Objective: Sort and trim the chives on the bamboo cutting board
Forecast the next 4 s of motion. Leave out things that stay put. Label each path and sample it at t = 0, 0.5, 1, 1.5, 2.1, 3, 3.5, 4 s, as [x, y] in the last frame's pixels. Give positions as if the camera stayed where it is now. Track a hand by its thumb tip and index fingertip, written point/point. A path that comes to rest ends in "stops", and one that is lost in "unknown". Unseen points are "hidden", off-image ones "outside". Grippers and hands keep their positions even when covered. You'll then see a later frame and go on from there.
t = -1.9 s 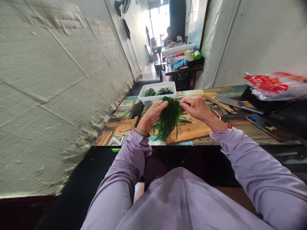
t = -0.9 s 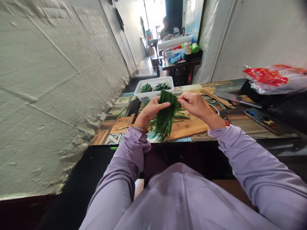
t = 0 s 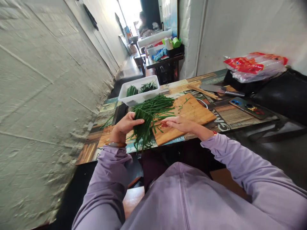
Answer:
skewered bunch of chives: [143, 127] [132, 127] [166, 124] [168, 121] stops
steel cleaver with metal handle: [219, 89] [219, 89] [219, 89] [219, 89] [219, 89] [216, 88] [233, 70] [191, 112]
left hand: [145, 123]/[144, 123] [137, 122]/[137, 120] [173, 118]/[174, 113] [176, 127]/[175, 116] [174, 125]/[174, 115] [174, 125]/[174, 116] [175, 125]/[174, 116] [173, 124]/[171, 115]
right hand: [165, 125]/[161, 127] [170, 115]/[165, 113] [185, 107]/[182, 106] [178, 113]/[175, 109] [193, 104]/[188, 106] [228, 94]/[228, 91] [240, 86]/[239, 85] [199, 121]/[198, 121]

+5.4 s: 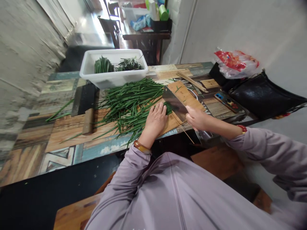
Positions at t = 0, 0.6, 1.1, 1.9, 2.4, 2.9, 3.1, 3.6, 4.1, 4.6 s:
skewered bunch of chives: [160, 111] [161, 111] [158, 114] [158, 114] [174, 106] [170, 109] [168, 111] [175, 106] [174, 106] [177, 104]
steel cleaver with metal handle: [178, 107] [193, 106] [190, 109] [191, 105] [209, 101] [198, 107] [188, 112] [175, 115] [173, 114] [168, 111]
left hand: [167, 115]/[166, 106] [166, 115]/[166, 106] [153, 125]/[145, 108] [167, 118]/[163, 106] [184, 107]/[181, 99] [152, 122]/[143, 106] [147, 118]/[140, 105] [161, 117]/[158, 109] [165, 119]/[159, 111] [162, 117]/[161, 111]
right hand: [185, 117]/[183, 117] [199, 117]/[201, 117] [196, 119]/[197, 122] [198, 116]/[200, 120] [211, 114]/[211, 116] [202, 119]/[202, 122] [194, 122]/[196, 125] [185, 125]/[185, 127] [184, 124]/[182, 127] [180, 127]/[176, 123]

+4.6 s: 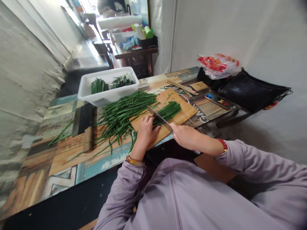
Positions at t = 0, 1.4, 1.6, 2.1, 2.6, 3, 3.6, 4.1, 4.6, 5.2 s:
skewered bunch of chives: [169, 111] [170, 110] [172, 111] [172, 111] [172, 111] [172, 111] [167, 103] [150, 116] [154, 136] [156, 143]
steel cleaver with metal handle: [161, 119] [161, 115] [166, 120] [185, 98] [181, 100] [183, 100] [189, 104] stops
bunch of chive tip offcuts: hidden [154, 124] [154, 124] [142, 124] [143, 126] stops
left hand: [159, 126]/[157, 120] [158, 124]/[160, 125] [154, 125]/[158, 124] [144, 126]/[143, 117] [156, 129]/[157, 124] [155, 129]/[157, 123] [146, 116]/[145, 107] [151, 112]/[151, 113] [158, 128]/[159, 128] [163, 129]/[154, 137]
right hand: [175, 133]/[172, 129] [172, 125]/[170, 123] [181, 130]/[177, 131] [193, 107]/[190, 99] [189, 110]/[186, 105] [185, 115]/[187, 114] [186, 103]/[183, 104] [171, 105]/[170, 105] [161, 123]/[156, 118] [163, 132]/[160, 127]

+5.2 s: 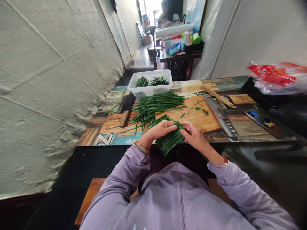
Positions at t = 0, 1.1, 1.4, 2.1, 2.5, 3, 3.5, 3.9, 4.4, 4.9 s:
skewered bunch of chives: [171, 138] [176, 129] [176, 128] [176, 127] [176, 127] [176, 123] stops
single chive stalk: hidden hidden hidden hidden [170, 108] [179, 108] [179, 108] [180, 108] stops
left hand: [180, 128]/[170, 132] [161, 111]/[160, 112] [170, 106]/[171, 107] [172, 104]/[172, 107] [172, 105]/[173, 107] [177, 109]/[177, 110] [177, 109]/[180, 109] [179, 108]/[181, 110] stops
right hand: [180, 131]/[179, 126] [185, 115]/[184, 116] [186, 114]/[184, 116] [185, 113]/[182, 113] [186, 113]/[184, 114] [185, 110]/[183, 111] stops

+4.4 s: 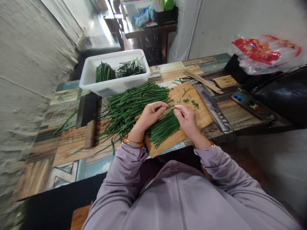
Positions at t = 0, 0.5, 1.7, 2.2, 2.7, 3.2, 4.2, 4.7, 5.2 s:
left hand: [168, 109]/[169, 109] [167, 109]/[168, 110] [167, 109]/[170, 109] [168, 111]/[171, 113] [171, 110]/[172, 114] [167, 108]/[168, 113] [168, 111]/[163, 119] [170, 115]/[161, 120] [168, 112]/[165, 117]
right hand: [174, 110]/[171, 110] [174, 110]/[171, 110] [174, 110]/[171, 109] [174, 109]/[172, 105] [179, 106]/[173, 109] [175, 109]/[174, 112] stops

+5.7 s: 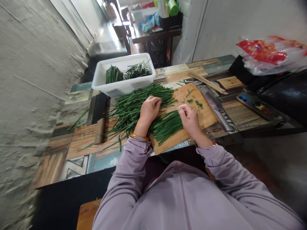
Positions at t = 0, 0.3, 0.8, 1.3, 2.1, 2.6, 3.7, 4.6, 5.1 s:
left hand: [160, 101]/[163, 103] [164, 102]/[166, 103] [175, 112]/[176, 114] [175, 113]/[174, 116] [162, 105]/[165, 104] [165, 106]/[165, 109] [168, 108]/[173, 109] [168, 110]/[173, 111] [163, 104]/[167, 105]
right hand: [179, 108]/[178, 113] [179, 108]/[178, 112] [183, 106]/[177, 109] [177, 107]/[177, 110] [177, 108]/[176, 111] [176, 108]/[175, 111] [176, 108]/[175, 110] [176, 108]/[175, 105] [176, 108]/[175, 109]

